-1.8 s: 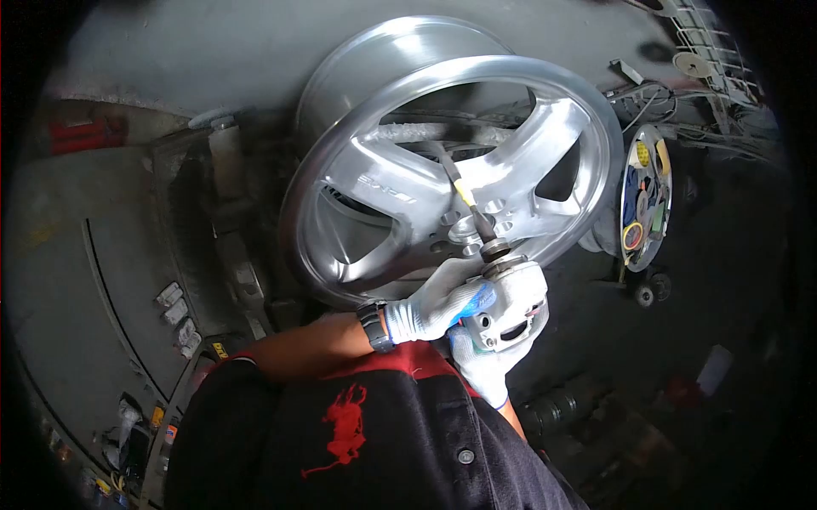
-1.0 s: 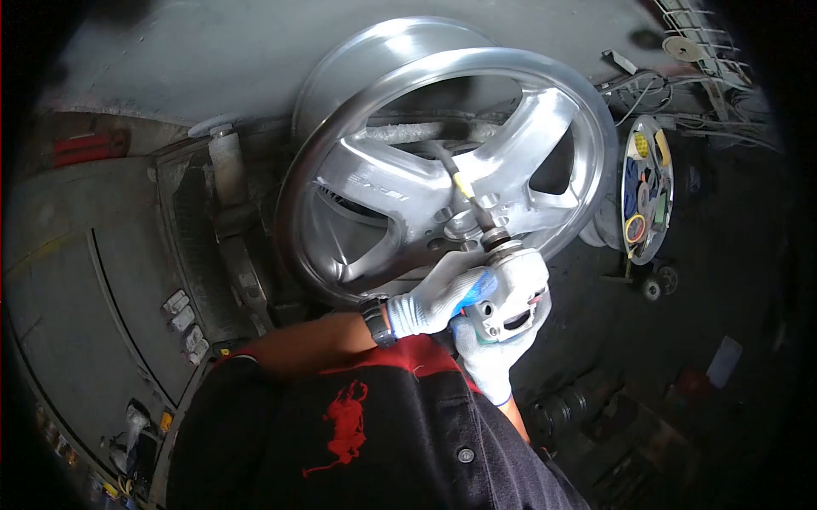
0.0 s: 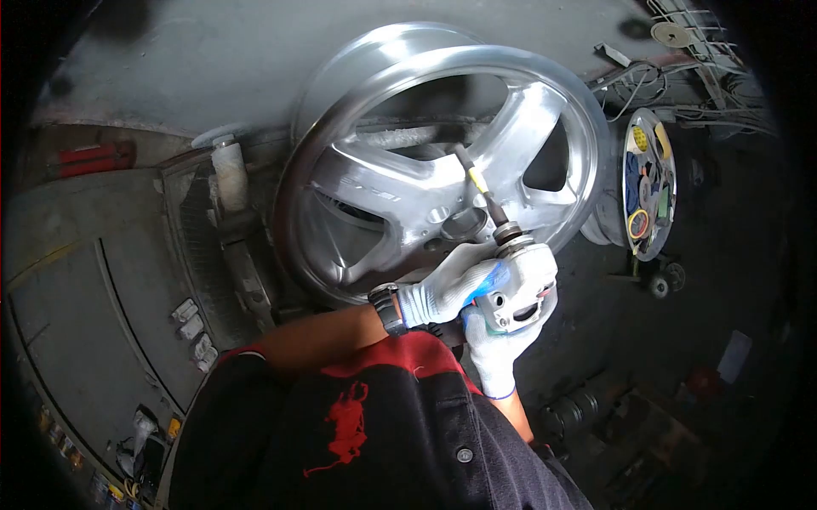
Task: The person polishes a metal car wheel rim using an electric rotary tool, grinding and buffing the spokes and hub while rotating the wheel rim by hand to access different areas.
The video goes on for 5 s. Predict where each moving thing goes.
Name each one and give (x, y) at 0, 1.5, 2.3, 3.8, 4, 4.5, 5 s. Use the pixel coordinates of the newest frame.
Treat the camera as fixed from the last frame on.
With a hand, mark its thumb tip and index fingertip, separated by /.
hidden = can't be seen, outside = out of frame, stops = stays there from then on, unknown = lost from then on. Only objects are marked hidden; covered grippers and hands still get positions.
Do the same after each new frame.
green and silver electric rotary grinder: (514, 293) (470, 299) (516, 292) (446, 322) (448, 314) (467, 308) (462, 311)
left hand: (499, 266)/(515, 258) (429, 264)/(454, 254) (511, 267)/(519, 246) (465, 300)/(486, 277) (461, 296)/(466, 274) (501, 300)/(471, 278) (494, 293)/(460, 274)
right hand: (466, 304)/(543, 270) (431, 317)/(501, 274) (477, 301)/(547, 270) (444, 313)/(473, 284) (466, 303)/(461, 275) (491, 300)/(469, 266) (485, 298)/(462, 267)

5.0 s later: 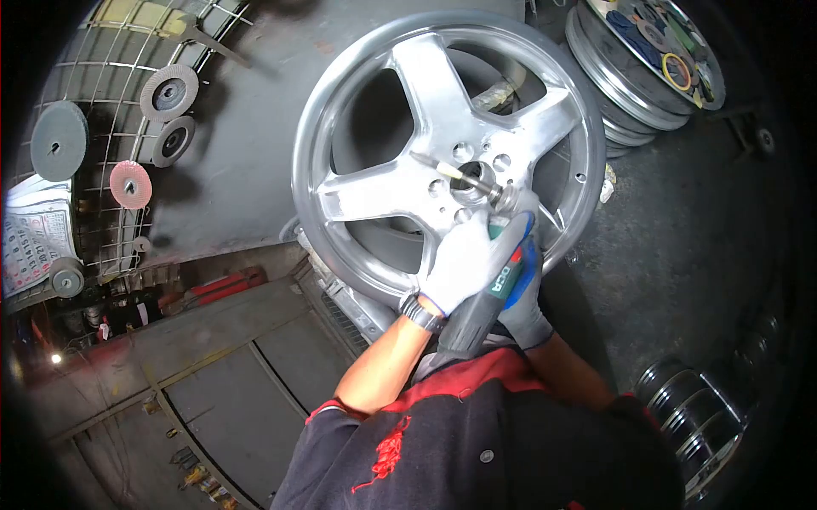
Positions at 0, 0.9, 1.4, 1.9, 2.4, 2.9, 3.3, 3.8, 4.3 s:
silver five-spoke wheel rim: (456, 166) (456, 166) (466, 162) (466, 161) (452, 171) (453, 172) (442, 195) stops
green and silver electric rotary grinder: (511, 258) (597, 234) (634, 310) (666, 354) (676, 324) (638, 277) (531, 281) (479, 275) (477, 266)
left hand: (520, 224)/(493, 225) (552, 238)/(547, 209) (314, 154)/(292, 142) (307, 159)/(299, 158) (318, 243)/(317, 243) (401, 302)/(401, 302) (503, 337)/(482, 273) (463, 332)/(478, 280) (452, 316)/(466, 249)
right hand: (526, 235)/(495, 218) (643, 220)/(597, 188) (674, 314)/(626, 247) (695, 372)/(662, 293) (709, 338)/(680, 262) (600, 316)/(609, 257) (530, 312)/(500, 275) (492, 293)/(476, 278) (487, 294)/(483, 246)

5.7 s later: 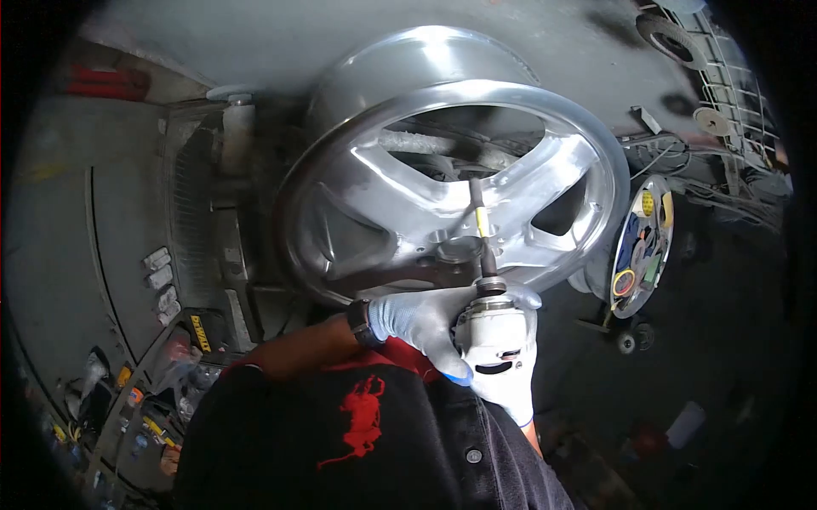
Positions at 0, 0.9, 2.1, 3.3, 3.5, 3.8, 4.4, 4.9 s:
green and silver electric rotary grinder: (490, 334) (426, 341) (612, 313) (644, 348) (636, 363) (603, 418) (518, 497) (528, 499)
left hand: (463, 383)/(524, 310) (400, 375)/(449, 316) (671, 290)/(659, 274) (487, 306)/(482, 285) (336, 240)/(271, 206) (436, 129)/(394, 76) (423, 137)/(385, 105) (315, 177)/(301, 153)
right hand: (449, 352)/(501, 295) (409, 362)/(454, 301) (657, 300)/(657, 262) (657, 364)/(656, 325) (650, 379)/(652, 342) (612, 436)/(629, 391) outside/(545, 488) outside/(559, 487)

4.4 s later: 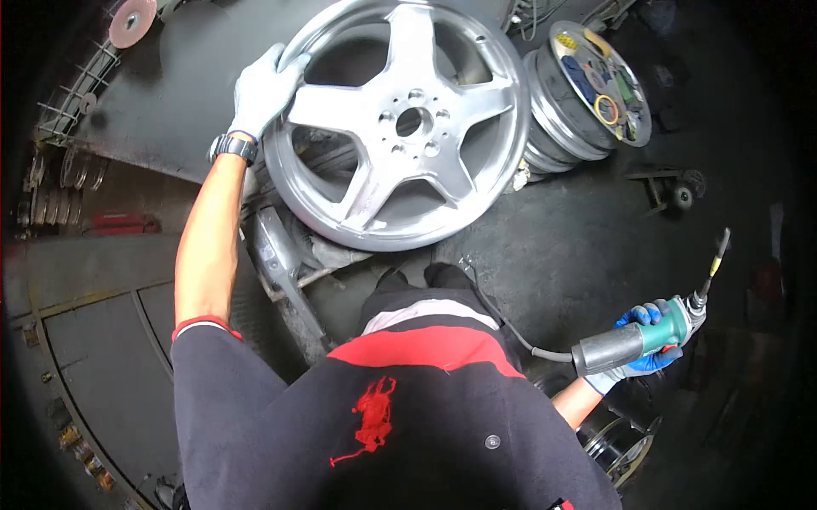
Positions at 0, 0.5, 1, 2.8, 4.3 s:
green and silver electric rotary grinder: (655, 334) (670, 336) (631, 148) (522, 224) (532, 290)
left hand: (306, 55)/(290, 62) (271, 101)/(266, 108) (342, 240)/(352, 237) outside (528, 275)/(524, 254)
right hand: (678, 355)/(676, 302) (694, 357)/(692, 295) (671, 138)/(629, 106) (549, 217)/(520, 202) (565, 273)/(538, 256)

